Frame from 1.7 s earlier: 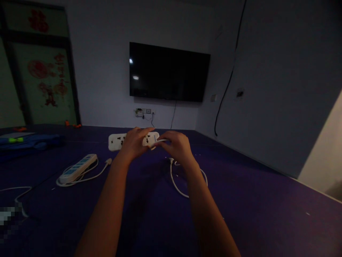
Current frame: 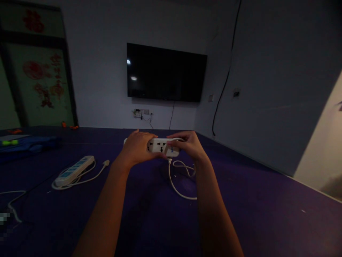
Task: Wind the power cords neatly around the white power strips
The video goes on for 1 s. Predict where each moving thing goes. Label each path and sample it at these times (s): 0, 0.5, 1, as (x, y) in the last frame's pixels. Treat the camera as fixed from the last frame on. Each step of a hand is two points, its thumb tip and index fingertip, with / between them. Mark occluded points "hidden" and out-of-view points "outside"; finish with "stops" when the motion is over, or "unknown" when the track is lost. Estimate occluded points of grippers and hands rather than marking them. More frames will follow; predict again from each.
white Philips power strip with cord: (152, 146) (149, 150) (149, 153)
left hand: (164, 157)/(160, 141) (161, 158)/(155, 148) (163, 164)/(154, 153)
right hand: (167, 143)/(167, 140) (169, 147)/(168, 140) (178, 146)/(176, 142)

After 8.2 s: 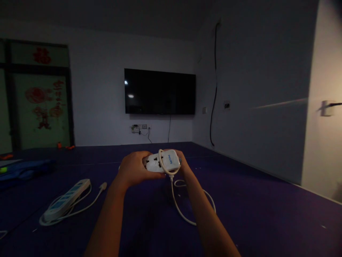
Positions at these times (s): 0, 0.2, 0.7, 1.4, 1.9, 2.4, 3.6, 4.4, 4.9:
white Philips power strip with cord: (151, 163) (148, 157) (136, 151) (137, 151) (145, 154) (145, 157) (135, 155) (146, 162) (156, 167)
left hand: (164, 176)/(154, 163) (160, 167)/(148, 157) (149, 153)/(136, 152) (149, 151)/(136, 147) (156, 156)/(143, 148) (155, 161)/(145, 152) (151, 160)/(136, 152) (160, 170)/(146, 162) (172, 183)/(159, 168)

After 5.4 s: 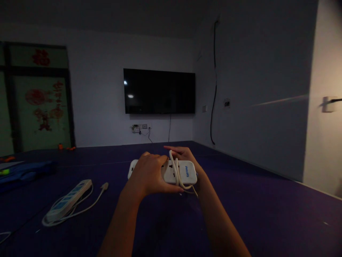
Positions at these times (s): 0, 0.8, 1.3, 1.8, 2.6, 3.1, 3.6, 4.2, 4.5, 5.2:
white Philips power strip with cord: (164, 172) (160, 162) (159, 158) (152, 151) (127, 146) (127, 146) (117, 144) (130, 148) stops
left hand: (183, 193)/(168, 169) (176, 176)/(161, 159) (170, 167)/(157, 139) (165, 159)/(149, 136) (139, 147)/(125, 135) (139, 147)/(124, 134) (131, 143)/(113, 135) (145, 149)/(125, 136) stops
right hand: (168, 154)/(163, 149) (168, 146)/(164, 146) (166, 154)/(165, 148) (159, 152)/(157, 153) (156, 155)/(148, 170) (168, 151)/(161, 173) (176, 152)/(170, 158) (177, 146)/(186, 133) (180, 144)/(185, 135) (197, 135)/(188, 143)

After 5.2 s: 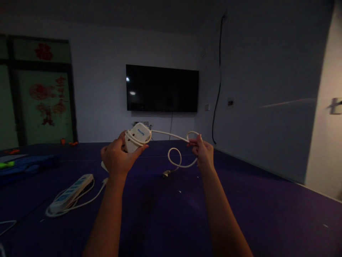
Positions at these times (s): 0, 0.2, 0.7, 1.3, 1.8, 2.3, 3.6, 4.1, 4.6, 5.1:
white Philips power strip with cord: (131, 144) (127, 143) (106, 141) (147, 145) (155, 148) (162, 153) (126, 150) (146, 155) (148, 157) (150, 159)
left hand: (146, 146)/(128, 133) (141, 143)/(123, 132) (124, 136)/(104, 129) (161, 148)/(142, 130) (171, 153)/(153, 133) (180, 166)/(164, 138) (142, 147)/(126, 149) (156, 154)/(148, 150) (152, 149)/(153, 153) (159, 153)/(154, 152)
right hand: (199, 133)/(189, 142) (203, 133)/(197, 144) (182, 157)/(189, 169) (174, 179)/(180, 185) (175, 145)/(167, 150) (170, 148)/(168, 147) (151, 162)/(153, 168) (165, 152)/(163, 155) (167, 150)/(166, 155) (163, 154)/(163, 161)

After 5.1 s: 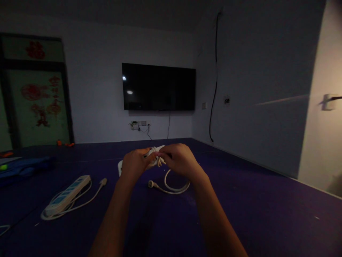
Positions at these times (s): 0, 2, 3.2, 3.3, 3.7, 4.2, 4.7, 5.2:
white Philips power strip with cord: (146, 158) (160, 149) (147, 146) (146, 145) (147, 146) (156, 151) (151, 152) (150, 146)
left hand: (156, 153)/(151, 151) (173, 156)/(164, 139) (157, 145)/(146, 137) (155, 146)/(138, 135) (154, 147)/(135, 135) (156, 145)/(149, 137) (141, 138)/(160, 151) (145, 137)/(153, 150)

